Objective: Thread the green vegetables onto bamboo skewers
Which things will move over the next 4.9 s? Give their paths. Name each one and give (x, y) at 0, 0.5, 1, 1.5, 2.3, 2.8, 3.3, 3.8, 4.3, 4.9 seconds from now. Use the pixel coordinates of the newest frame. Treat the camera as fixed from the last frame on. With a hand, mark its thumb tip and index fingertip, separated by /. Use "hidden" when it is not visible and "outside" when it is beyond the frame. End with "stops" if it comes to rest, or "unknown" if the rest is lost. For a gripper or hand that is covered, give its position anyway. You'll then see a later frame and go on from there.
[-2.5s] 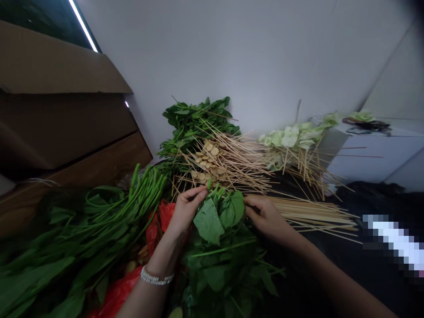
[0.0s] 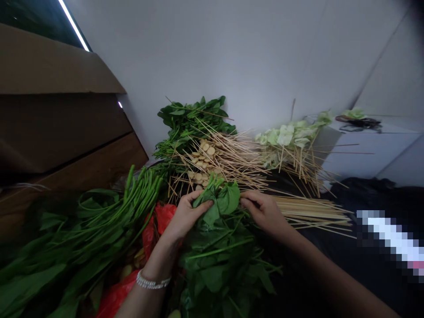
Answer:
bamboo skewer with broad green leaves: (222, 199) (229, 144) (235, 53) (217, 76) (200, 99) stops
bamboo skewer: hidden hidden hidden hidden hidden hidden hidden hidden (243, 199) (225, 200)
long green vegetable stem: (222, 248) (222, 248) (222, 248) (222, 248) (222, 248) (222, 248) (222, 248) (219, 241) (211, 221) (202, 213)
left hand: (214, 202)/(213, 197) (202, 192)/(192, 178) (208, 199)/(207, 186) (206, 199)/(209, 190) (206, 196)/(211, 191) (229, 214)/(229, 217) (236, 241)/(238, 243) (236, 237)/(235, 240) (216, 201)/(216, 201) (210, 197)/(208, 193)
right hand: (243, 200)/(236, 202) (263, 175)/(254, 173) (238, 102)/(235, 99) unknown

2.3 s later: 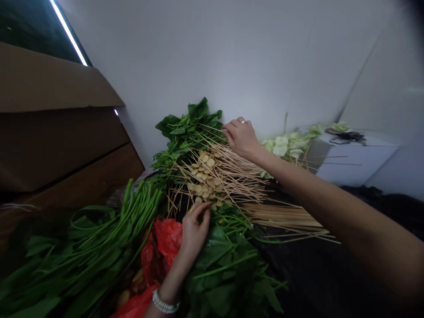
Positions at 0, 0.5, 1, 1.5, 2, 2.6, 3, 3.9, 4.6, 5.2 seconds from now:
bamboo skewer: hidden hidden hidden hidden (247, 212) (229, 214) (230, 213) (233, 219) (259, 202) (244, 212)
long green vegetable stem: (222, 267) (222, 267) (222, 267) (223, 257) (215, 236) (206, 228) (208, 228) (214, 232) (251, 228) (240, 246)
narrow green leaf: hidden hidden hidden hidden hidden hidden hidden hidden (223, 237) (207, 223)
left hand: (209, 209)/(213, 204) (234, 228)/(233, 231) (242, 257)/(243, 259) (242, 253)/(241, 256) (221, 216)/(220, 215) (214, 212)/(212, 207) (217, 213)/(215, 209) (228, 221)/(224, 218) (237, 252)/(237, 247) (205, 203)/(205, 200)
right hand: (225, 132)/(223, 131) (270, 207)/(265, 210) (268, 212)/(265, 214) (265, 208)/(260, 206) (263, 217)/(252, 209) (249, 223)/(235, 214) (247, 222)/(235, 212) (244, 227)/(235, 218) (259, 207)/(252, 203) (250, 218)/(244, 213)

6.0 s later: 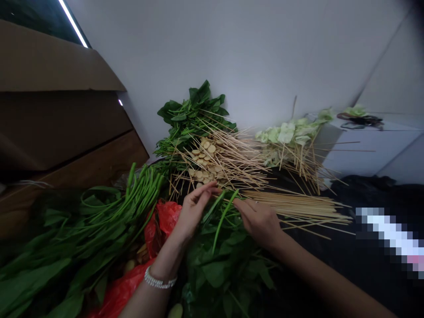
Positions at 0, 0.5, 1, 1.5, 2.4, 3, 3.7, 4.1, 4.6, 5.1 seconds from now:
bamboo skewer: (232, 201) (249, 189) (264, 179) (260, 179) (234, 196) (233, 197) (231, 198) (230, 200) (233, 200) (270, 176)
long green vegetable stem: (222, 219) (239, 219) (288, 198) (272, 206) (227, 216) (225, 220) (224, 222) (222, 224) (223, 224) (284, 198)
narrow green leaf: (213, 208) (230, 198) (246, 187) (244, 186) (223, 206) (223, 206) (222, 207) (231, 200) (243, 191) (254, 181)
leafy green sprig: hidden hidden hidden (222, 212) (211, 210) (211, 210) (211, 212) (209, 216) (212, 223) (252, 203)
left hand: (212, 192)/(217, 185) (212, 191)/(219, 192) (227, 215)/(235, 207) (224, 208)/(225, 208) (212, 193)/(211, 189) (214, 195)/(214, 191) (215, 195)/(215, 191) (216, 199)/(215, 197) (223, 202)/(223, 201) (231, 216)/(232, 205)
right hand: (240, 207)/(233, 203) (252, 195)/(244, 192) (266, 184)/(259, 182) (262, 186)/(255, 184) (246, 203)/(236, 196) (244, 204)/(236, 198) (240, 206)/(234, 201) (241, 208)/(233, 203) (243, 206)/(235, 199) (272, 181)/(265, 177)

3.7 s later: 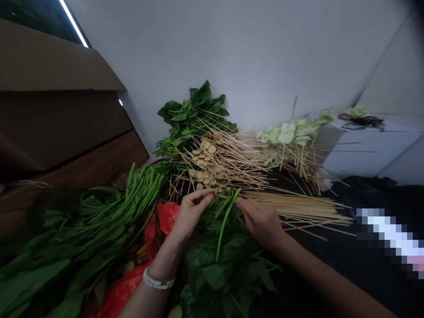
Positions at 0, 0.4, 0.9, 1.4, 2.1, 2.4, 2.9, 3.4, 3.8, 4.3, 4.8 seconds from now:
bamboo skewer: (232, 199) (231, 201) (233, 201) (271, 177) (258, 182) (236, 196) (233, 198) (233, 198) (233, 199) (232, 200) (236, 196)
long green vegetable stem: (224, 223) (223, 225) (223, 225) (285, 199) (260, 220) (230, 223) (226, 225) (225, 224) (225, 226) (224, 227) (228, 223)
narrow green leaf: (223, 208) (232, 200) (243, 191) (255, 182) (241, 195) hidden hidden hidden hidden hidden hidden
leafy green sprig: (211, 213) (209, 216) (212, 223) (252, 203) (223, 221) (207, 228) (205, 230) (205, 229) (206, 229) stops
small leafy green sprig: hidden hidden hidden hidden (215, 199) (213, 203) (210, 207) (210, 207) (210, 208) (211, 209) (216, 208)
left hand: (215, 196)/(215, 192) (217, 199)/(215, 198) (223, 203)/(224, 202) (231, 217)/(232, 206) (212, 192)/(217, 193) (215, 195)/(215, 192) (213, 194)/(213, 190) (215, 195)/(214, 193) (215, 194)/(214, 194) (217, 197)/(216, 197) (216, 194)/(220, 196)
right hand: (240, 207)/(234, 202) (241, 209)/(234, 203) (244, 207)/(236, 200) (273, 181)/(266, 178) (261, 191)/(253, 186) (245, 203)/(238, 199) (242, 205)/(237, 201) (242, 206)/(235, 201) (241, 206)/(235, 202) (241, 208)/(234, 202) (246, 203)/(239, 198)

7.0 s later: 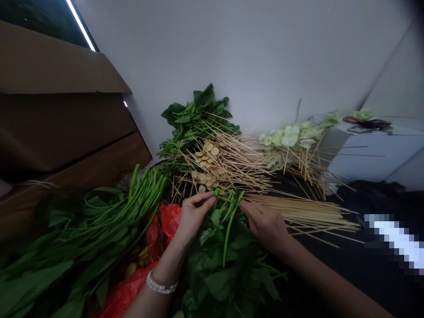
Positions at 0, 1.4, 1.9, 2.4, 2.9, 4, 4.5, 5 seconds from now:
bamboo skewer: (236, 201) (254, 190) (254, 189) (266, 182) (274, 177) (240, 199) (237, 203) (237, 203)
long green vegetable stem: (228, 228) (239, 211) (238, 206) (251, 210) (275, 209) (238, 235) (234, 242) (233, 240)
green sprig with pointed leaves: (216, 202) (219, 193) (218, 189) (225, 182) (230, 178) (203, 221) (199, 229) (199, 228)
left hand: (217, 199)/(215, 193) (200, 188)/(205, 191) (227, 209)/(231, 202) (202, 196)/(209, 188) (222, 219)/(223, 217) (220, 204)/(220, 198) (218, 201)/(217, 198) (217, 200)/(216, 198)
right hand: (246, 210)/(239, 205) (259, 197)/(253, 191) (259, 197)/(253, 191) (269, 190)/(262, 187) (277, 184)/(271, 184) (248, 208)/(241, 207) (244, 212)/(237, 210) (244, 212)/(238, 210)

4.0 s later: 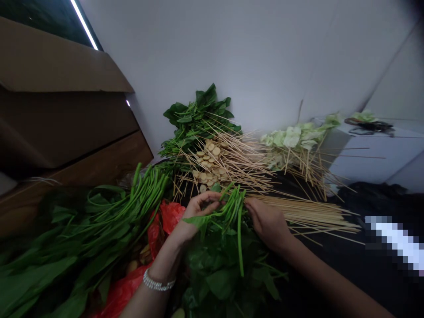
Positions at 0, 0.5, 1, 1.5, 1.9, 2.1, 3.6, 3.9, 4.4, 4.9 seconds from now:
bamboo skewer: (241, 199) (238, 202) (238, 202) (238, 202) (237, 204) (237, 205) (258, 102) (222, 67) (211, 100) (217, 107)
long green vegetable stem: (239, 234) (235, 240) (234, 239) (234, 236) (231, 238) (230, 239) hidden outside hidden hidden
green sprig with pointed leaves: (204, 220) (201, 228) (200, 227) (200, 225) (201, 226) (201, 229) hidden hidden hidden hidden
left hand: (222, 203)/(222, 197) (219, 200)/(219, 198) (219, 199)/(218, 197) (219, 199)/(217, 196) (221, 202)/(218, 200) (224, 204)/(221, 203) (204, 190)/(210, 188) (219, 203)/(221, 198) (218, 205)/(223, 202) (217, 206)/(224, 204)
right hand: (249, 208)/(242, 206) (245, 212)/(238, 210) (245, 211)/(239, 209) (245, 211)/(239, 209) (245, 213)/(238, 208) (244, 214)/(238, 208) (269, 145)/(259, 139) (236, 100)/(234, 97) (220, 106)/(221, 106) (225, 116)/(227, 115)

